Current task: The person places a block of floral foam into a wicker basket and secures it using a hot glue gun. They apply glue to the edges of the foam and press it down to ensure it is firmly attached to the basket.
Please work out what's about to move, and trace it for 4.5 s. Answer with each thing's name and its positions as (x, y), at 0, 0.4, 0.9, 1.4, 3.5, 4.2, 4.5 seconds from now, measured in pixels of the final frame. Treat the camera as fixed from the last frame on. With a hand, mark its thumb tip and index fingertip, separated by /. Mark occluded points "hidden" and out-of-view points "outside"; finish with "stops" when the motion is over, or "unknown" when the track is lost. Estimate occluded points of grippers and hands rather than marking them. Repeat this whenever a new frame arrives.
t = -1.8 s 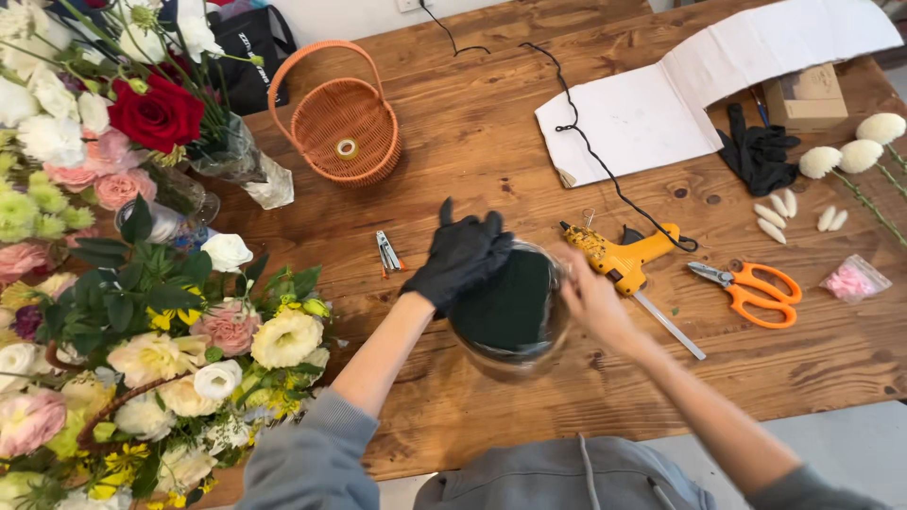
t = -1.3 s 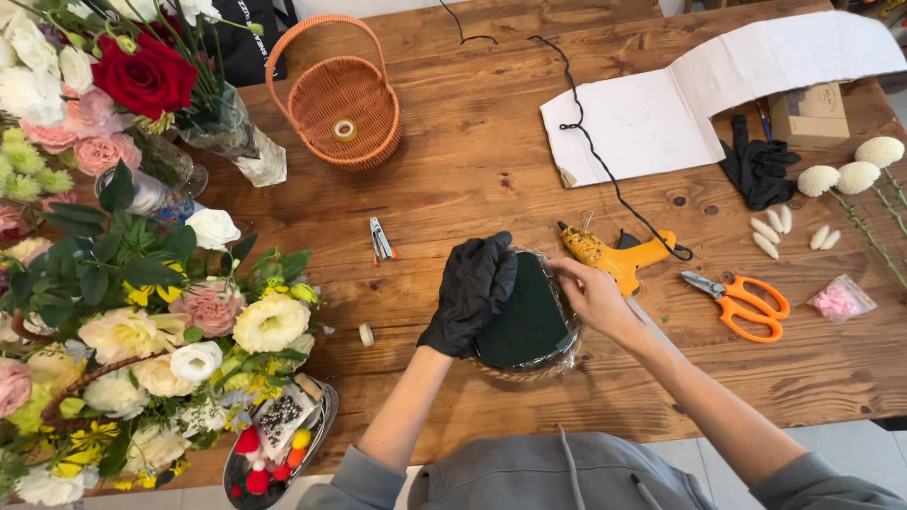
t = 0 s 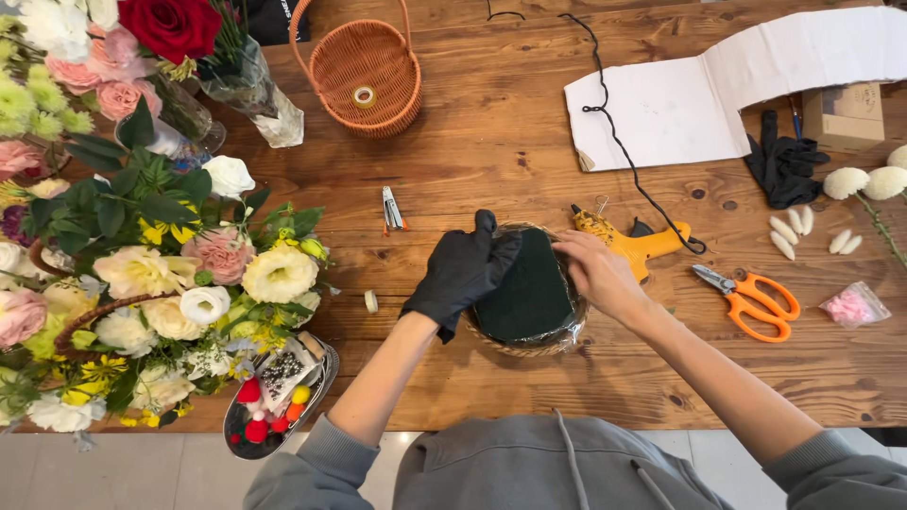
dark green floral foam block in plastic wrap: (522, 288) (522, 286) (523, 286) (517, 286) (531, 272) (523, 276) (539, 275)
round tan wicker basket: (523, 293) (525, 293) (525, 291) (515, 287) (527, 275) (526, 276) (535, 275)
left hand: (519, 249)/(488, 213) (514, 242)/(498, 219) (565, 366)/(566, 346) (589, 363)/(579, 328) (451, 262)/(439, 238) (468, 247)/(459, 214) (545, 319)/(550, 237)
right hand: (576, 268)/(554, 255) (567, 271)/(551, 266) (588, 348)/(595, 327) (576, 314)/(575, 313) (604, 295)/(595, 273) (620, 211)/(557, 215) (615, 208)/(559, 212)

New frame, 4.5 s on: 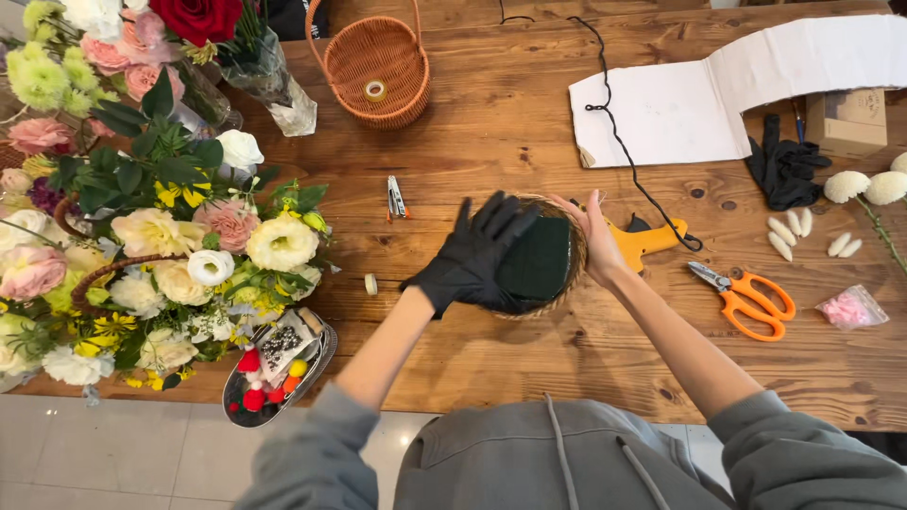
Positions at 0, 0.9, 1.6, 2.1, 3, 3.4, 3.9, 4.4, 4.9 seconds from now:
dark green floral foam block in plastic wrap: (527, 256) (519, 271) (529, 272) (526, 266) (518, 272) stops
round tan wicker basket: (526, 259) (516, 279) stops
yellow hot glue gun: (626, 244) (626, 244) (641, 232) (683, 273) (636, 245) (624, 238) (622, 239) stops
left hand: (531, 298)/(537, 217) (578, 254)/(565, 250) (583, 262)/(578, 249) (574, 253)/(576, 254) (560, 243)/(567, 215) (565, 239)/(568, 220) (562, 240)/(567, 218) (562, 238)/(570, 200) (567, 236)/(573, 205)
right hand: (603, 193)/(551, 200) (661, 263)/(638, 227) (656, 260)/(647, 230) (710, 308)/(726, 292) (665, 285)/(672, 276) (659, 284)/(651, 271) (656, 287)/(641, 277) (649, 290)/(643, 280) (653, 301)/(636, 293)

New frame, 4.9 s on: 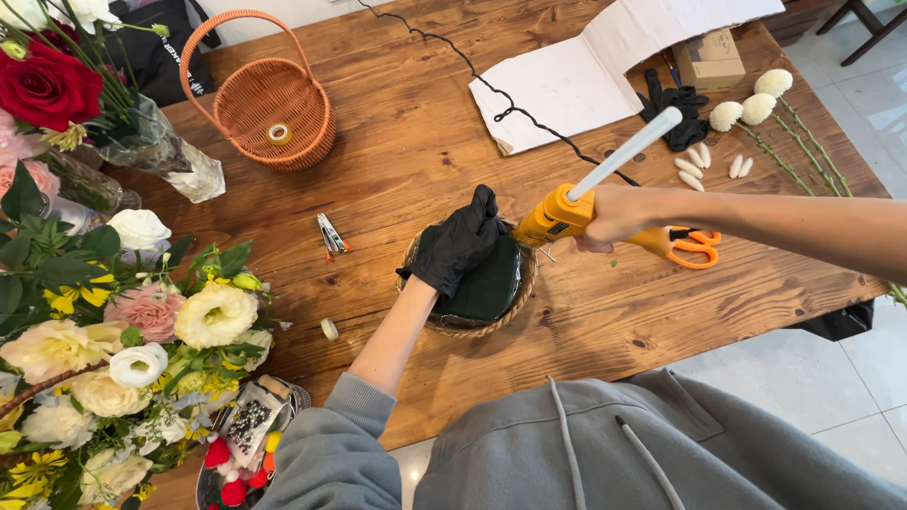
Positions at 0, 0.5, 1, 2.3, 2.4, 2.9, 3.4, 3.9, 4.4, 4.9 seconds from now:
dark green floral foam block in plastic wrap: (469, 273) (471, 272) (471, 275) (473, 257) (474, 257) (475, 260) (465, 268) (464, 260) (481, 247) (477, 250)
round tan wicker basket: (469, 278) (469, 278) (469, 278) (473, 271) (473, 269) (477, 270) (467, 273) (465, 265) (478, 255) (475, 256)
yellow hot glue gun: (556, 217) (558, 214) (565, 218) (554, 216) (553, 214) (546, 217) (553, 225) (540, 205) (585, 193) (633, 212)
left hand: (504, 222)/(501, 192) (501, 215)/(482, 193) (503, 214)/(490, 178) (463, 300)/(412, 230) (458, 301)/(407, 230) (450, 295)/(392, 224) (424, 272)/(376, 221) (393, 266)/(375, 241) (505, 280)/(469, 208) (545, 304)/(537, 276)
right hand: (599, 260)/(583, 256) (596, 254)/(596, 254) (605, 254)/(597, 254) (534, 259)/(537, 240) (535, 260)/(534, 240) (539, 264)/(530, 246) (533, 277)/(540, 256) (513, 251)/(519, 224) (555, 235)/(560, 217) (655, 232)/(687, 215)

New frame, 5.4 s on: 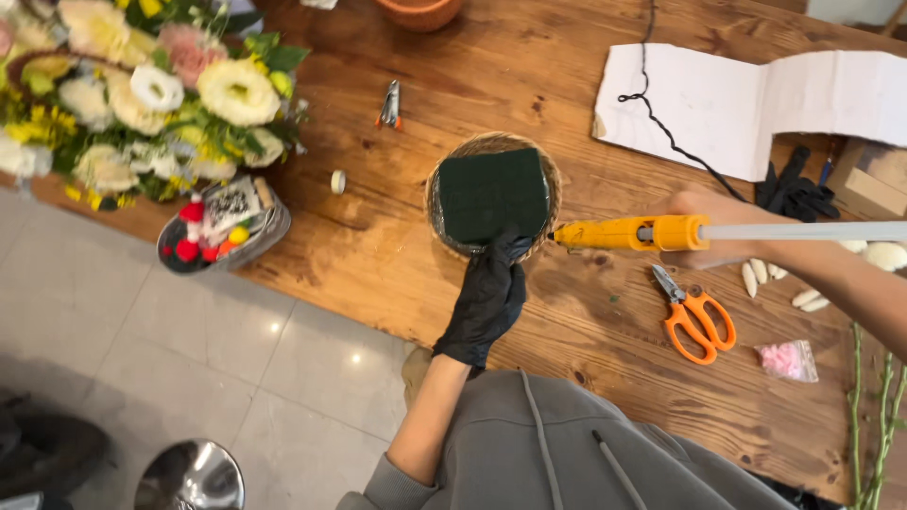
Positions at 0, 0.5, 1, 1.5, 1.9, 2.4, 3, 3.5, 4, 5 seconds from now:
dark green floral foam block in plastic wrap: (493, 195) (494, 199) (494, 208) (489, 202) (491, 202) (492, 201) (490, 205) (491, 208) (493, 206) (502, 219)
round tan wicker basket: (493, 198) (495, 201) (495, 207) (491, 203) (494, 203) (494, 202) (490, 207) (491, 211) (495, 209) (499, 224)
yellow hot glue gun: (635, 234) (627, 220) (613, 211) (602, 209) (605, 211) (607, 211) (594, 224) (656, 205) (595, 210) (628, 206)
left hand: (515, 264)/(518, 235) (517, 278)/(519, 245) (536, 286)/(536, 259) (524, 276)/(530, 267) (526, 283)/(534, 254) (525, 283)/(536, 256) (518, 270)/(512, 254) (396, 188)/(384, 192) (425, 175)/(423, 192) (436, 270)/(428, 258)
right hand: (673, 257)/(671, 251) (669, 239)/(669, 231) (655, 229)/(667, 216) (638, 233)/(643, 220) (645, 239)/(659, 220) (646, 241)/(654, 228) (652, 229)/(650, 222) (599, 242)/(619, 202) (540, 250)/(564, 232) (576, 226)/(592, 213)

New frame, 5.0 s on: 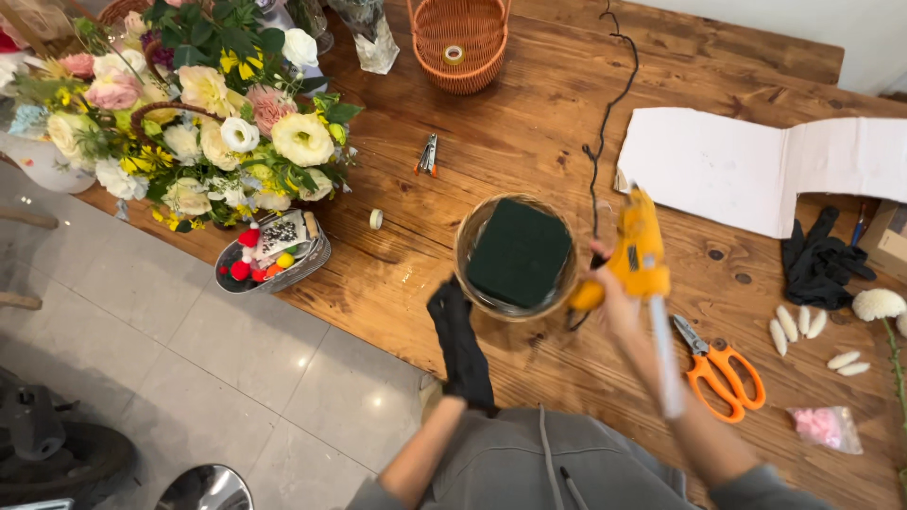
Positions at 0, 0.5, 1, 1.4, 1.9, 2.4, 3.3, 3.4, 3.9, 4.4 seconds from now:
dark green floral foam block in plastic wrap: (519, 254) (523, 258) (542, 244) (538, 243) (550, 241) (525, 254) stops
round tan wicker basket: (516, 258) (523, 262) (542, 250) (538, 249) (546, 248) (524, 260) stops
yellow hot glue gun: (639, 248) (709, 257) (698, 245) (643, 249) (657, 250) (643, 221) (672, 263) (671, 260) (659, 247) (642, 224)
left hand: (455, 296)/(449, 285) (512, 340)/(542, 234) (585, 288)/(582, 232) (607, 282)/(629, 268) (609, 266)/(637, 256) (586, 251)/(605, 212) (577, 241)/(595, 190) stops
right hand: (588, 264)/(605, 254) (672, 292)/(672, 264) (639, 274)/(648, 258) (590, 274)/(612, 263) (597, 276)/(618, 258) (592, 254)/(605, 234) (676, 309)/(664, 302) (668, 305)/(658, 299) (666, 296)/(653, 290) (647, 280)/(651, 273)

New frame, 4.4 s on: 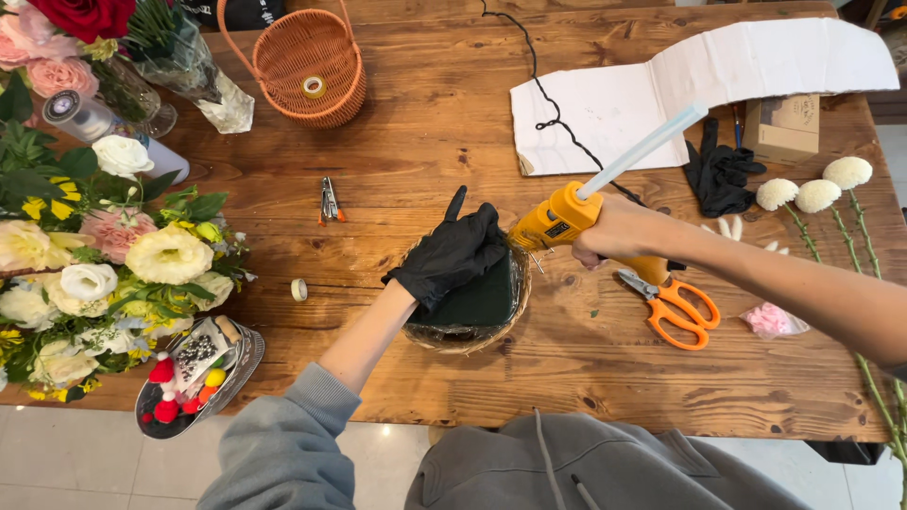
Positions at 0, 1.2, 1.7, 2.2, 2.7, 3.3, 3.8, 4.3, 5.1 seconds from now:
dark green floral foam block in plastic wrap: (462, 283) (461, 283) (462, 284) (461, 285) (462, 287) (459, 287) (460, 289) (460, 291) (452, 316)
round tan wicker basket: (463, 290) (463, 290) (463, 290) (463, 290) (465, 294) (458, 293) (462, 298) (465, 297) (458, 320)
yellow hot glue gun: (558, 220) (567, 219) (568, 222) (579, 242) (591, 231) (544, 232) (539, 206) (572, 269) (540, 227)
left hand: (509, 257)/(504, 199) (515, 257)/(510, 195) (514, 260)/(510, 197) (514, 261)/(507, 210) (511, 250)/(503, 204) (447, 274)/(371, 283) (454, 309)/(374, 314) (538, 271)/(520, 198) (477, 261)/(474, 241)
right hand: (584, 273)/(585, 263) (586, 269)/(586, 273) (591, 267)/(597, 270) (613, 280)/(606, 268) (558, 275)/(559, 252) (519, 265)/(522, 249) (508, 245)/(514, 235) (509, 320)/(539, 287) (514, 272)/(521, 250)

